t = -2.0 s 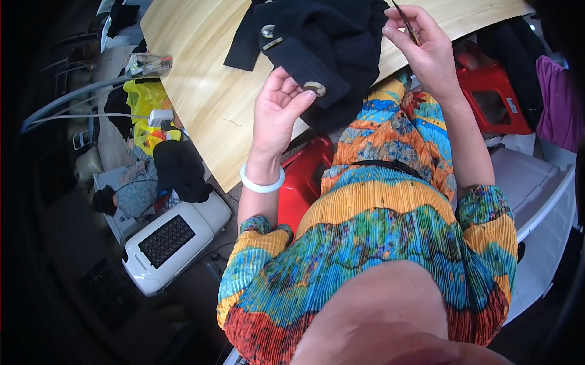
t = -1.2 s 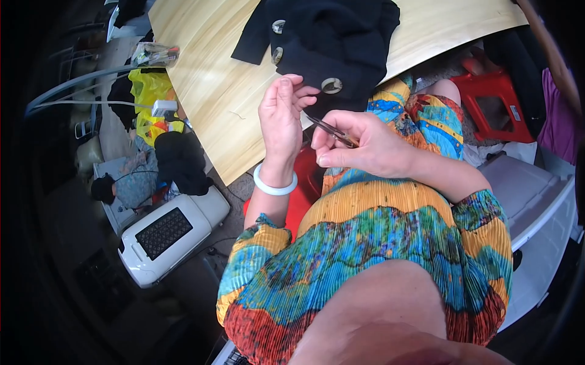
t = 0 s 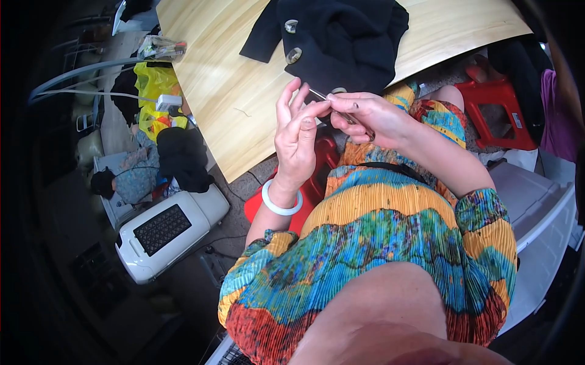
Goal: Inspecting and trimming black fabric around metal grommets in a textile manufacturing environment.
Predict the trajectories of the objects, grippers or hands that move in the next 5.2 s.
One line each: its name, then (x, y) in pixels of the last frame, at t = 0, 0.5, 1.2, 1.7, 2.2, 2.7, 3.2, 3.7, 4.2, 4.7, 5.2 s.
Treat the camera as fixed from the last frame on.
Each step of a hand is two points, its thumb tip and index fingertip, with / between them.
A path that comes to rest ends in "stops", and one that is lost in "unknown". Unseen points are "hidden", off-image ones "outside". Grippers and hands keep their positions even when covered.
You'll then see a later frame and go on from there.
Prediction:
metal thread snips: (343, 111) (356, 62) outside (442, 12) (442, 23) (485, 62) (469, 69) (460, 82) (499, 80) (504, 83) (516, 57)
black buttoned cardigan: (340, 44) (340, 44) (342, 44) (347, 37) (350, 27) hidden outside outside stops
left hand: (311, 118)/(327, 103) (259, 52)/(255, 48) outside (337, 47)/(320, 2) outside unknown
right hand: (333, 95)/(329, 111) (358, 72)/(345, 77) (373, 21)/outside (408, 30)/(402, 9) (420, 29)/(415, 1) (468, 60)/(466, 49) (457, 66)/(455, 62) (449, 76)/(448, 72) (489, 73)/(487, 68) (497, 75)/(493, 70) (517, 60)/(516, 57)

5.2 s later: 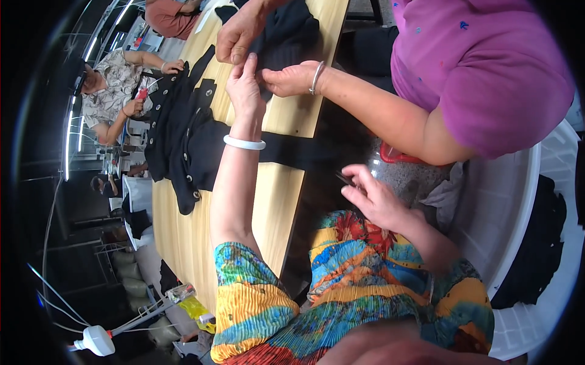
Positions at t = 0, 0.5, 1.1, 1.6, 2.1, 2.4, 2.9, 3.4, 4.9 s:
metal thread snips: (347, 181) (289, 56) (270, 68) (419, 190) (553, 255) (518, 219) (517, 198) (551, 229) hidden
black buttoned cardigan: hidden hidden hidden hidden (508, 230) (508, 230) (504, 219) (522, 232) (210, 303)
left hand: (253, 55)/(252, 52) (254, 57)/(258, 55) (236, 59)/(239, 58) (366, 233)/(363, 232) (530, 220)/(542, 207) (523, 214)/(526, 208) (518, 216)/(525, 212) (522, 209)/(523, 204) (160, 271)/(164, 261)
right hand: (348, 189)/(350, 173) (290, 62)/(301, 51) (279, 75)/(282, 65) (429, 205)/(436, 185) (550, 250)/(546, 250) (515, 221)/(515, 222) (515, 196)/(518, 199) (545, 222)/(543, 223) (101, 258)/(102, 261)

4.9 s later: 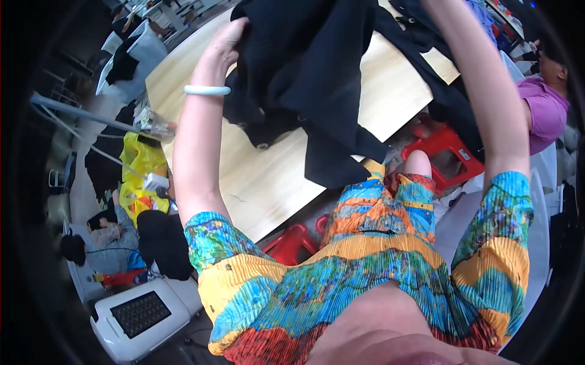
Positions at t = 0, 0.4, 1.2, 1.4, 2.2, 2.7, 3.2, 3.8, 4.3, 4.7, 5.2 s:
metal thread snips: hidden (346, 57) (363, 86) (369, 94) (396, 98) (381, 95) (372, 93) stops
black buttoned cardigan: (306, 73) (296, 96) (324, 115) (323, 120) (347, 123) (346, 125) (343, 130) (352, 125) stops
left hand: (262, 9)/(270, 12) (250, 34)/(262, 37) (258, 57)/(245, 61) (267, 110)/(266, 116) (349, 119)/(340, 104) (335, 122)/(331, 109) (358, 130)/(332, 108) (354, 114)/(352, 101) (344, 110)/(337, 104) (358, 107)/(354, 94) (348, 106)/(348, 105)
right hand: outside (339, 61)/(342, 38) (349, 90)/(347, 90) (355, 98)/(351, 98) (386, 109)/(372, 87) (365, 109)/(354, 88) (359, 104)/(344, 91) (358, 99)/(346, 94) (366, 93)/(353, 89) stops

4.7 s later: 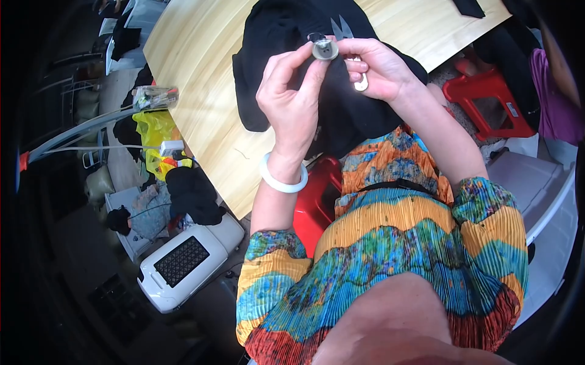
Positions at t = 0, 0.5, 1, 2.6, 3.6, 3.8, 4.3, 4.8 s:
left hand: (323, 62)/(312, 46) (305, 66)/(304, 64) (292, 73)/(295, 66) (287, 69)/(290, 67) (308, 78)/(302, 62) (311, 75)/(305, 62) (294, 73)/(293, 77) (274, 68)/(283, 63)
right hand: (336, 41)/(321, 39) (332, 42)/(313, 36) (332, 42)/(313, 34) (324, 38)/(310, 35) (324, 58)/(307, 48) (329, 62)/(306, 46) (329, 63)/(310, 52) (354, 46)/(338, 55)

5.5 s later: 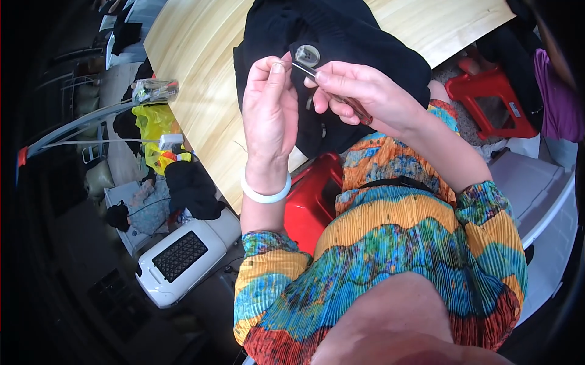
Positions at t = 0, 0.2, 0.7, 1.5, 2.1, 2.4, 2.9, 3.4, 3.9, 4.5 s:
metal thread snips: (327, 85) (327, 79) (344, 26) (352, 55) (338, 62) (327, 28) (326, 36) (324, 31) (328, 25) hidden
black buttoned cardigan: (331, 64) (331, 58) (329, 80) (321, 75) (327, 87) (327, 84) (328, 86) (334, 79) (336, 80) (336, 71)
left hand: (277, 63)/(283, 61) (284, 67)/(289, 60) (227, 79)/(224, 78) (282, 76)/(277, 52) (281, 92)/(280, 68) (284, 93)/(284, 70) (303, 102)/(294, 59) (304, 85)/(292, 70) (291, 78)/(290, 75) (300, 103)/(297, 68)
right hand: (323, 76)/(310, 87) (322, 70)/(312, 81) (342, 27)/(338, 34) (335, 69)/(332, 34) (330, 79)/(291, 56) (322, 50)/(291, 33) (324, 59)/(292, 42) (323, 63)/(292, 39) (330, 48)/(300, 35) (346, 14)/(321, 5)

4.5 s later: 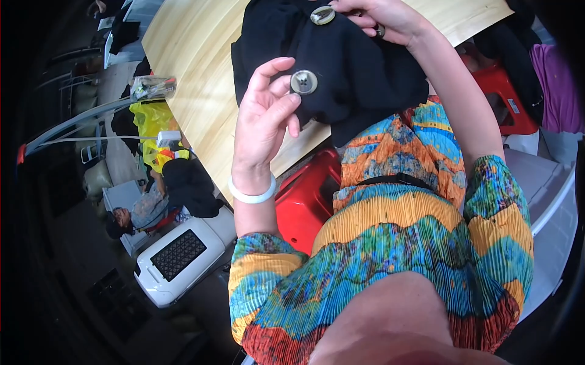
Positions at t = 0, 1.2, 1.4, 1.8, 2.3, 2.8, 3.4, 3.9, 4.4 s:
metal thread snips: hidden (354, 70) (330, 78) (342, 76) (340, 79) (341, 83) (343, 70) (368, 44) (348, 96)
black buttoned cardigan: (331, 64) (317, 73) (324, 60) (292, 52) (292, 57) (289, 58) (293, 60) (314, 69) (325, 60)
left hand: (296, 96)/(292, 62) (281, 91)/(283, 72) (288, 84)/(291, 69) (301, 87)/(304, 69) (310, 83)/(310, 73) (319, 87)/(322, 91) (317, 100)/(318, 91) (301, 102)/(300, 85) (299, 103)/(298, 83)
right hand: (340, 8)/outside (330, 77)/(320, 54) (326, 81)/(313, 58) (329, 83)/(309, 54) (331, 79)/(319, 72) (336, 82)/(321, 77) (336, 73)/(320, 65) (354, 58)/(355, 30) (345, 107)/(349, 95)

